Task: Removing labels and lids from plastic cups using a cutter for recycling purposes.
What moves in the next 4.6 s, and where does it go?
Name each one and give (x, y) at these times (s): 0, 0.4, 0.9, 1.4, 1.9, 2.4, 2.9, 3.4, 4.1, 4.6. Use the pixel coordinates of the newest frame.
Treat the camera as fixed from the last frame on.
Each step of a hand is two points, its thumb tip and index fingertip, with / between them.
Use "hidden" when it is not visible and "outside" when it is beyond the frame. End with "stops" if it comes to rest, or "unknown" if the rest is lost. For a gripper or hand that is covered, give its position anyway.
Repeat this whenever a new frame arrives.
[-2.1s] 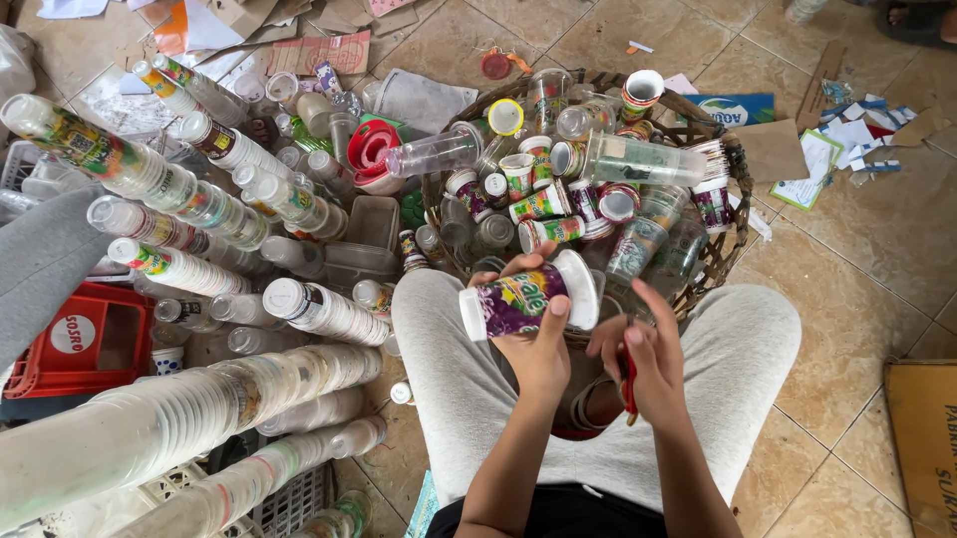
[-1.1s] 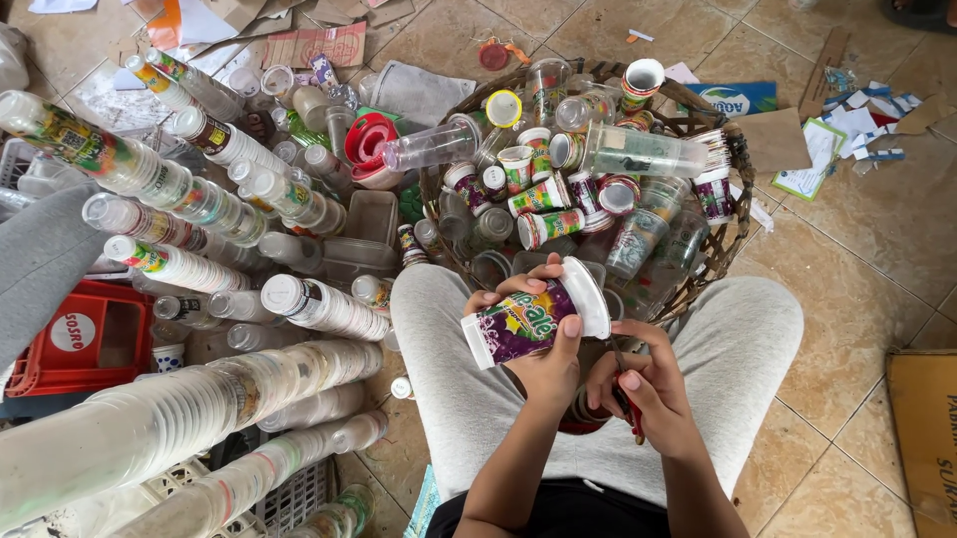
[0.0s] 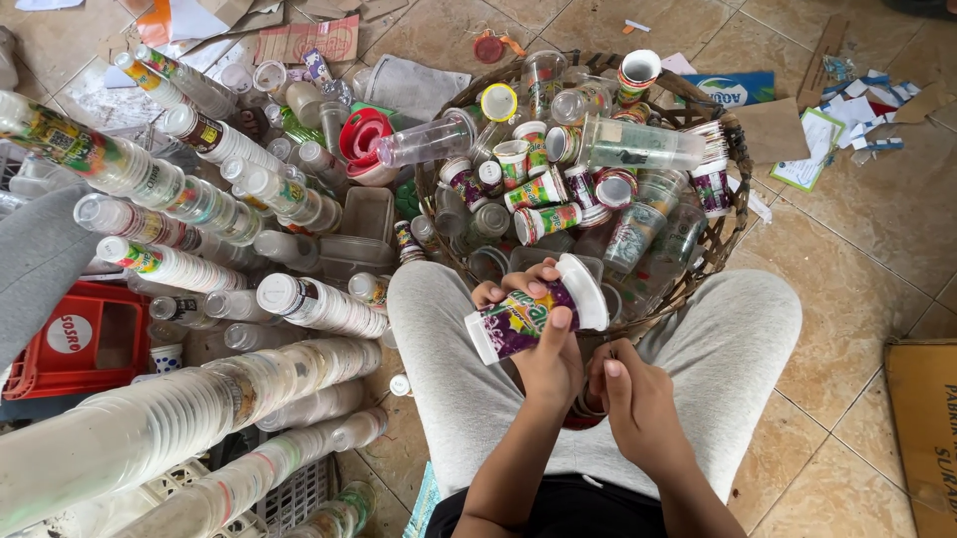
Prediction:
purple printed plastic cup: (532, 314) (534, 317) (541, 309) (551, 288) (561, 289) (575, 302) (583, 308) (586, 301) (587, 297) (594, 298)
red-handled cutter: (604, 392) (626, 398) (633, 392) (632, 376) (638, 369) (633, 343) (667, 333) (666, 324) (689, 326) (689, 343)
left hand: (566, 314)/(503, 294) (571, 313)/(507, 298) (578, 316)/(519, 286) (611, 303)/(566, 255) (611, 305)/(569, 262) (621, 304)/(587, 252) (599, 311)/(598, 294) (594, 306)/(597, 283) (637, 303)/(596, 242) (640, 325)/(606, 280)
right hand: (613, 358)/(594, 380) (630, 348)/(608, 387) (639, 338)/(614, 380) (639, 324)/(598, 354) (642, 314)/(611, 331) (640, 306)/(622, 352) (648, 302)/(656, 362) (645, 293)/(668, 351) (644, 297)/(662, 283) (657, 315)/(667, 314)

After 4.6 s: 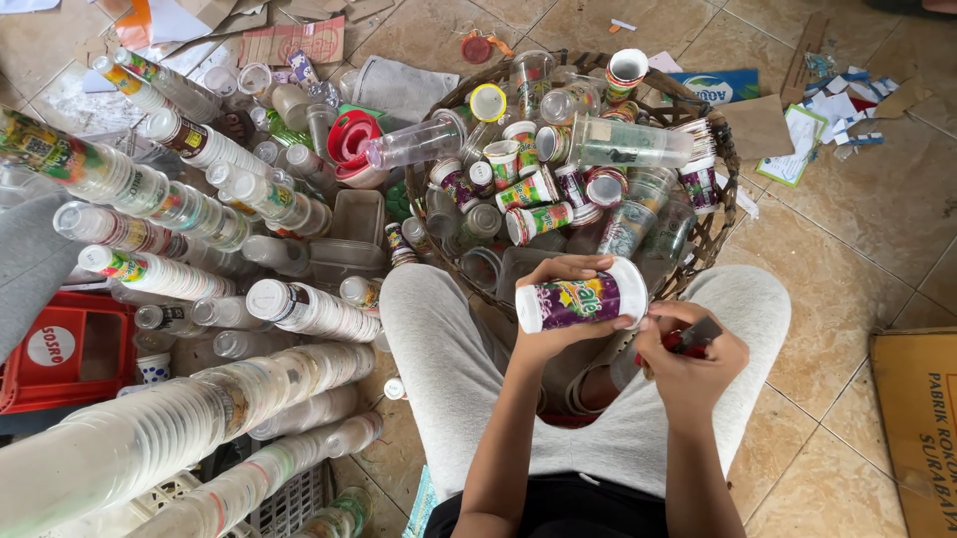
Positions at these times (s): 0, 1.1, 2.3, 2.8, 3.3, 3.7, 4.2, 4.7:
purple printed plastic cup: (580, 299) (549, 291) (544, 288) (541, 287) (545, 282) (542, 279) (541, 290) (528, 298)
red-handled cutter: (676, 341) (621, 341) (607, 311) (597, 308) (601, 308) (598, 309) (598, 325) (577, 317)
left hand: (627, 325)/(592, 280) (571, 287)/(554, 276) (542, 272)/(548, 271) (543, 267)/(547, 271) (553, 259)/(558, 267) (552, 257)/(559, 266) (521, 246)/(527, 257) (514, 261)/(512, 264)
right hand: (644, 313)/(653, 313) (604, 312)/(608, 301) (569, 294)/(584, 271) (567, 292)/(582, 276) (575, 295)/(587, 289) (573, 295)/(583, 295) (576, 299)/(585, 296) (557, 300)/(563, 304)

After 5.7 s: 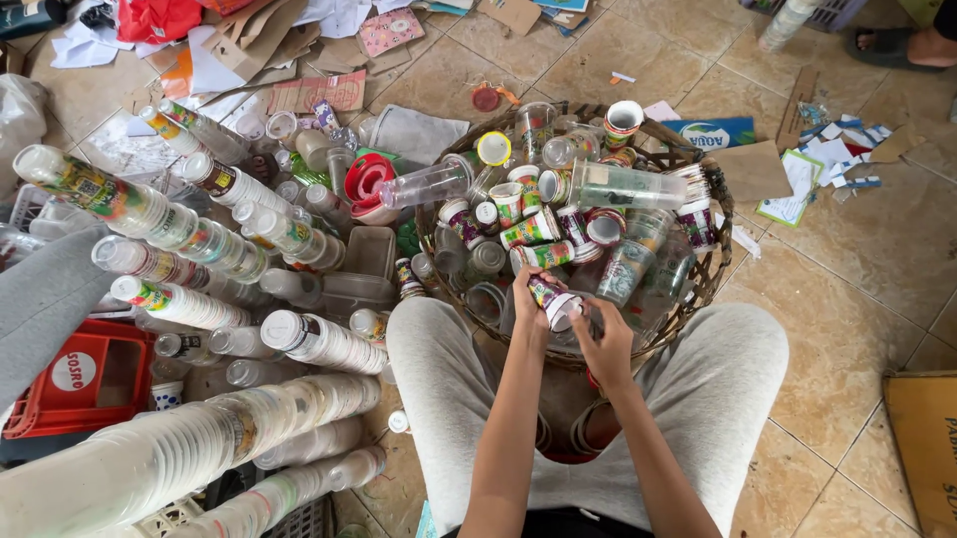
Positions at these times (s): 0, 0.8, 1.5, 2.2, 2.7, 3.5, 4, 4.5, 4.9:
purple printed plastic cup: (552, 299) (542, 303) (552, 315) (533, 324) (531, 333) (536, 327) (500, 306) (505, 275) (502, 226)
purple printed plastic cup: hidden hidden hidden hidden hidden hidden (583, 327) (636, 292) (653, 288)
red-handled cutter: (594, 341) (581, 324) (581, 335) (566, 343) (561, 349) (570, 336) (590, 348) (643, 363) (638, 370)
left hand: (538, 267)/(534, 272) (524, 278)/(523, 285) (533, 280)/(533, 288) (520, 294)/(516, 302) (518, 304)/(515, 310) (524, 303)/(518, 313) (479, 283)/(484, 285) (472, 229)/(484, 229) (586, 266)/(553, 183)
right hand: (571, 310)/(584, 304) (552, 330)/(574, 307) (566, 337)/(579, 317) (548, 346)/(563, 329) (539, 346)/(557, 348) (548, 334)/(565, 340) (575, 343)/(582, 350) (649, 308)/(650, 317) (664, 311)/(654, 317)

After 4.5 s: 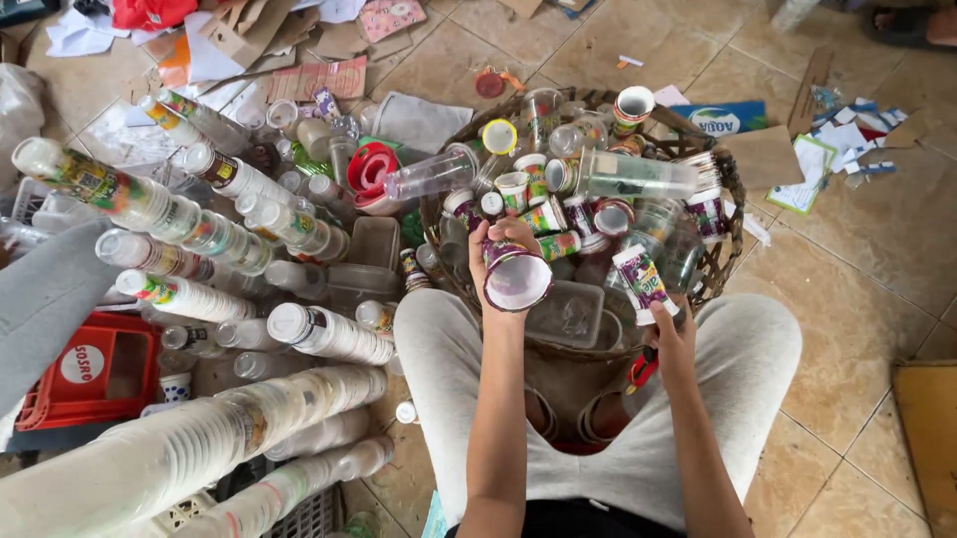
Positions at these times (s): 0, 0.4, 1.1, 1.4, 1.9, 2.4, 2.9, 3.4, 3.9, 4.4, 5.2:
purple printed plastic cup: (511, 269) (509, 220) stops
purple printed plastic cup: (643, 284) (660, 280) (630, 268) (634, 276) (627, 271) (619, 258) (538, 279) (557, 291) (563, 289) (582, 297) (516, 286)
red-handled cutter: (650, 356) (645, 363) (630, 386) (634, 382) (641, 374) (634, 346) (598, 319) (628, 325) (641, 344) (657, 328) (638, 323)
left hand: (478, 223)/(490, 222) (593, 258)/(559, 175) (674, 306)/(676, 281) (689, 409)/(687, 301) (666, 317)/(672, 269) (492, 267)/(474, 246) (543, 262)/(542, 258) (576, 268)/(568, 274) (558, 265)/(571, 271) (568, 274)/(591, 276) (505, 278)/(513, 262)
right hand: (656, 300)/(658, 309) (672, 303)/(662, 309) (640, 296)/(641, 289) (639, 300)/(644, 289) (635, 303)/(647, 287) (615, 286)/(641, 261) (545, 321)/(570, 254) (591, 302)/(590, 291) (617, 291)/(627, 275) (690, 278)/(696, 273) (677, 293)/(631, 300)

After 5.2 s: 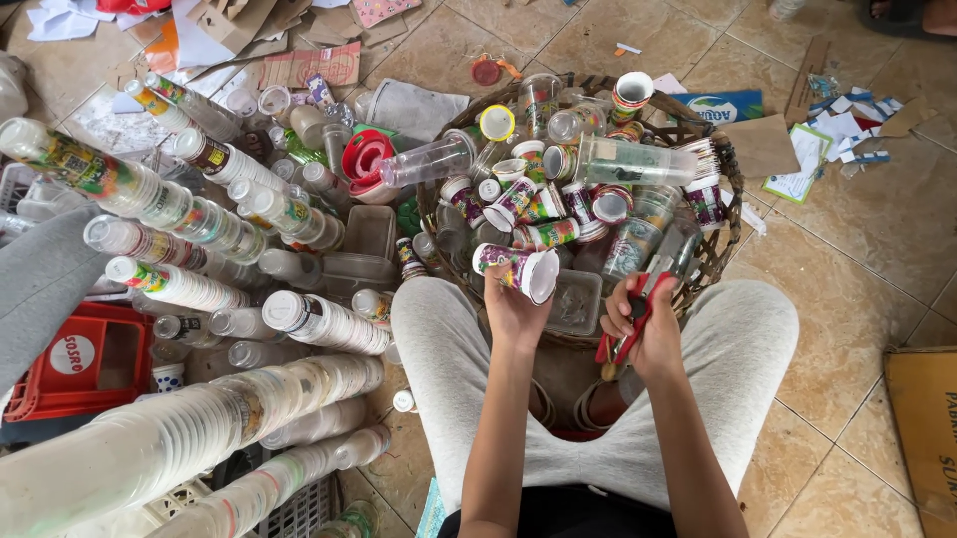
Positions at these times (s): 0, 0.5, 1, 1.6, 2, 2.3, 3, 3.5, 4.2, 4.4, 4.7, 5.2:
purple printed plastic cup: (516, 269) (520, 270) (523, 272) (521, 273) (523, 273) (521, 273) (529, 285) (507, 298) (527, 291) (527, 291) (521, 294) (480, 295)
red-handled cutter: (639, 308) (661, 311) (668, 336) (671, 344) (673, 341) (672, 347) (628, 339) (606, 339) (624, 314) (622, 319) (598, 336) (551, 328)
left hand: (505, 260)/(513, 245) (502, 259)/(516, 245) (503, 258)/(521, 246) (499, 260)/(518, 242) (501, 261)/(521, 243) (496, 262)/(519, 243) (513, 273)/(524, 248) (488, 274)/(492, 261) (522, 264)/(523, 267) (512, 257)/(522, 261) (500, 264)/(513, 264) (464, 270)/(467, 269)
right hand: (678, 278)/(632, 284) (653, 309)/(653, 304) (720, 322)/(686, 326) (739, 318)/(705, 337) (743, 319)/(701, 334) (739, 307)/(705, 336) (641, 319)/(626, 272) (580, 340)/(562, 321) (590, 314)/(577, 295) (588, 325)/(574, 309) (576, 330)/(558, 309) (537, 333)/(525, 305)

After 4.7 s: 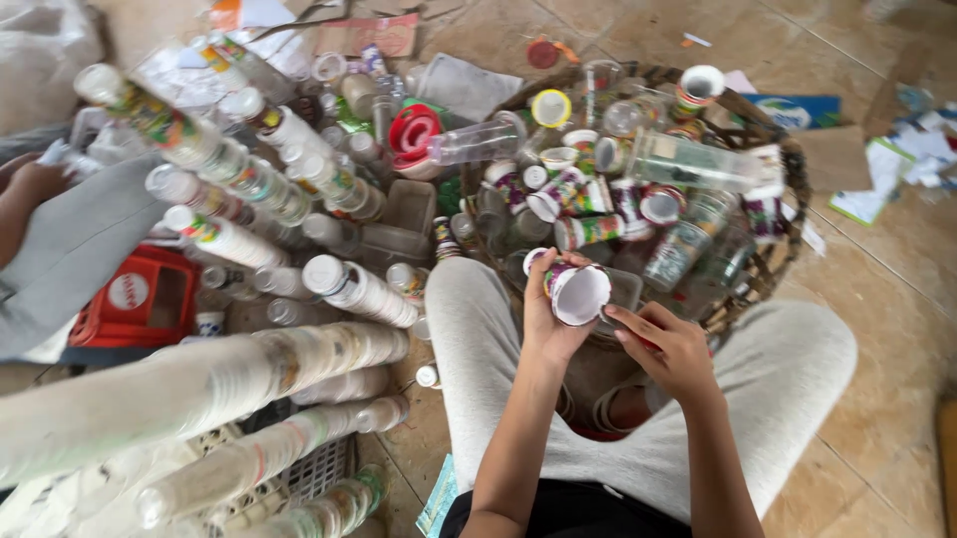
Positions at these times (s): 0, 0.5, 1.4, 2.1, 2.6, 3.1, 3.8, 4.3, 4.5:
purple printed plastic cup: (567, 284) (526, 280) (571, 286) (579, 300) (553, 287) (555, 285) (545, 293) (558, 296) (570, 296)
red-handled cutter: (643, 338) (594, 323) (644, 338) (679, 322) (642, 314) (649, 315) (625, 364) (629, 349) (643, 340)
left hand: (550, 251)/(562, 253) (513, 253)/(517, 252) (562, 257)/(565, 262) (568, 271)/(570, 277) (540, 257)/(544, 264) (518, 251)/(549, 257) (539, 275)/(546, 257) (551, 280)/(554, 260) (558, 275)/(566, 263)
right hand: (620, 328)/(604, 305) (579, 326)/(570, 296) (618, 332)/(613, 302) (664, 304)/(667, 275) (620, 305)/(628, 298) (628, 300)/(633, 308) (608, 363)/(587, 339) (613, 348)/(598, 328) (624, 340)/(614, 319)

